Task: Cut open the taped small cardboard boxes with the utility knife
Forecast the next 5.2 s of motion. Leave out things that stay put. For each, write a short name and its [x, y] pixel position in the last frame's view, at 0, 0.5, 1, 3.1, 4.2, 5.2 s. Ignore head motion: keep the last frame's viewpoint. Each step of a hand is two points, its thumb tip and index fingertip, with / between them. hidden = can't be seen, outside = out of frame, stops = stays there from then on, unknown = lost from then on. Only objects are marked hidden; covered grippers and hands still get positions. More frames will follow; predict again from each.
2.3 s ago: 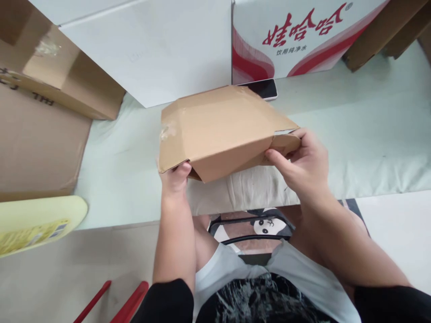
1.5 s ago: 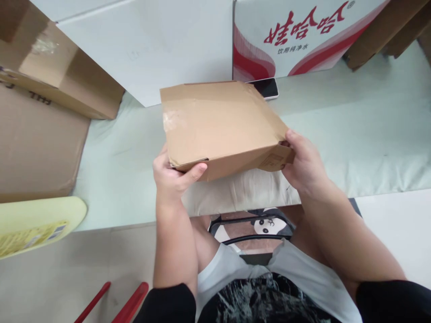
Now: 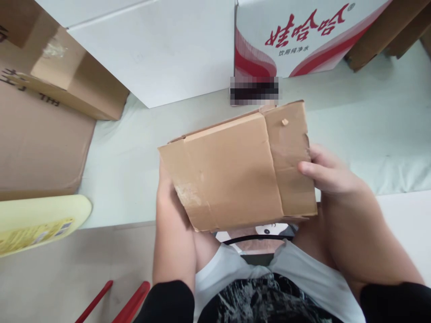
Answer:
small brown cardboard box: [239, 169] [221, 116] [239, 112] outside [394, 46] [394, 46]
small brown cardboard box: [81, 77] [81, 77] [81, 77] [81, 77] [81, 77] [102, 108]
right hand: [292, 163]/[272, 157] [286, 142]/[280, 130] [295, 134]/[280, 138] [400, 57]/[401, 50] [311, 65]/[311, 61] [103, 127]/[86, 122]

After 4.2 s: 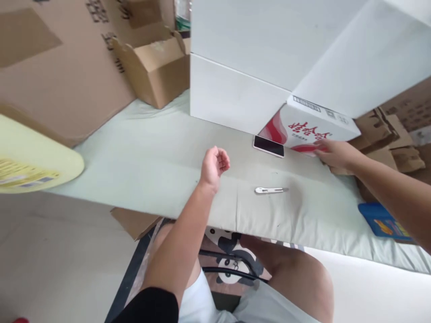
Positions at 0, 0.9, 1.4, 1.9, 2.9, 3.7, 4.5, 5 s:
small brown cardboard box: [155, 70] [165, 99] [238, 195] [247, 169] [246, 171] hidden [256, 159] [248, 158]
left hand: [217, 141]/[223, 158] [97, 140]/[112, 154] [223, 155]/[219, 158] unknown
right hand: [312, 150]/[312, 148] [179, 116]/[167, 105] [284, 230]/[269, 239] [286, 194]/[290, 196] [285, 200]/[275, 186] [287, 198]/[295, 170] [285, 190]/[287, 173] [276, 194]/[274, 175]

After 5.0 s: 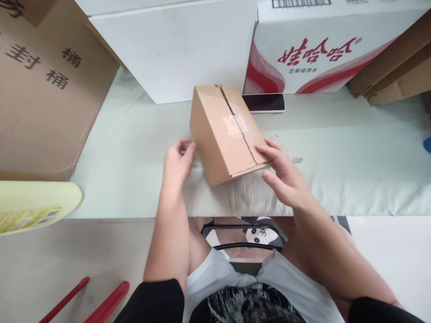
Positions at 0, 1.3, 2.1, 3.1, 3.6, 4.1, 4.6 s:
small brown cardboard box: [228, 133] [265, 160] stops
white utility knife: [295, 161] [366, 153] [316, 183] [320, 188] [318, 187] [316, 191] [315, 193]
left hand: [196, 144]/[194, 146] [250, 173]/[256, 151] [252, 174]/[260, 154] stops
right hand: [259, 175]/[253, 149] [348, 146]/[358, 152] [285, 169]/[284, 161] [284, 172]/[287, 167] [286, 172]/[279, 166] [284, 174]/[278, 170] [285, 175]/[280, 172]

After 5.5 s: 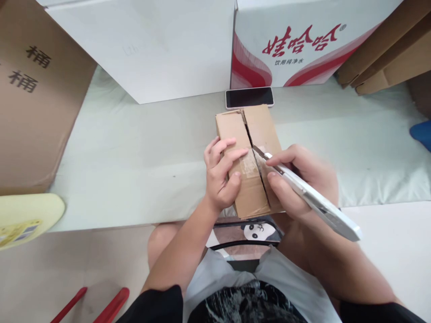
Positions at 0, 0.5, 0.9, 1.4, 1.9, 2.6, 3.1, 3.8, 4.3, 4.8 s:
white utility knife: [306, 191] [307, 192] [308, 192] [309, 193] [310, 193] [311, 193] [311, 192] [313, 192] [314, 192] [343, 186]
right hand: [271, 175]/[268, 173] [271, 176]/[269, 173] [271, 176]/[268, 172] [271, 176]/[268, 173] [270, 177]/[269, 173] [271, 175]/[269, 173] [271, 175]/[270, 173] [272, 175]/[271, 174] [272, 174]/[271, 173] [300, 166]/[299, 164]

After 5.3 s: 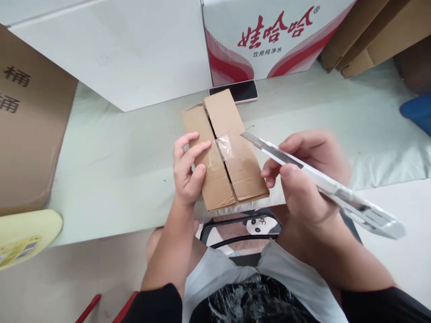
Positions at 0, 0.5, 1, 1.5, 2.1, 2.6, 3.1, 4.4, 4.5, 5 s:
small brown cardboard box: [225, 150] [230, 152] [230, 153] [230, 152] [231, 149] [194, 132] [190, 135] [205, 128] [205, 128] [212, 133]
white utility knife: [322, 183] [282, 182] [272, 182] [276, 182] [335, 193] [265, 149] [249, 133] hidden hidden hidden
left hand: [204, 167]/[210, 144] [222, 172]/[232, 153] [220, 170]/[231, 155] [221, 170]/[230, 155] [212, 165]/[220, 151] [156, 145]/[156, 163] [159, 148]/[162, 163] [196, 157]/[184, 138] [195, 158]/[183, 136] [208, 171]/[190, 140]
right hand: [275, 166]/[277, 156] [249, 166]/[243, 157] [246, 168]/[237, 158] [246, 166]/[240, 160] [278, 179]/[271, 176] [264, 145]/[255, 134] [237, 167]/[228, 154] [237, 153]/[264, 114] [244, 146]/[264, 115] [271, 132]/[255, 137]

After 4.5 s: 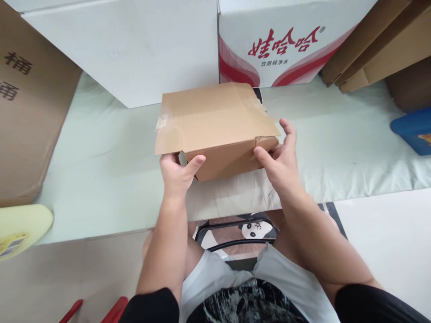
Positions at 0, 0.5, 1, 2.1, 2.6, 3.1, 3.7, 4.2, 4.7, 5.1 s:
small brown cardboard box: [214, 130] [221, 135] [221, 131] [229, 145] [228, 142] [228, 141] [225, 143] stops
left hand: [204, 158]/[191, 136] [215, 172]/[197, 141] [214, 168]/[194, 145] [205, 154]/[195, 140] [198, 148]/[190, 146] unknown
right hand: [251, 150]/[270, 122] [277, 138]/[261, 142] [274, 138]/[267, 142] [285, 138]/[276, 136] [288, 137]/[280, 139] [288, 135]/[280, 140] [281, 136]/[272, 135] [280, 136]/[272, 136] stops

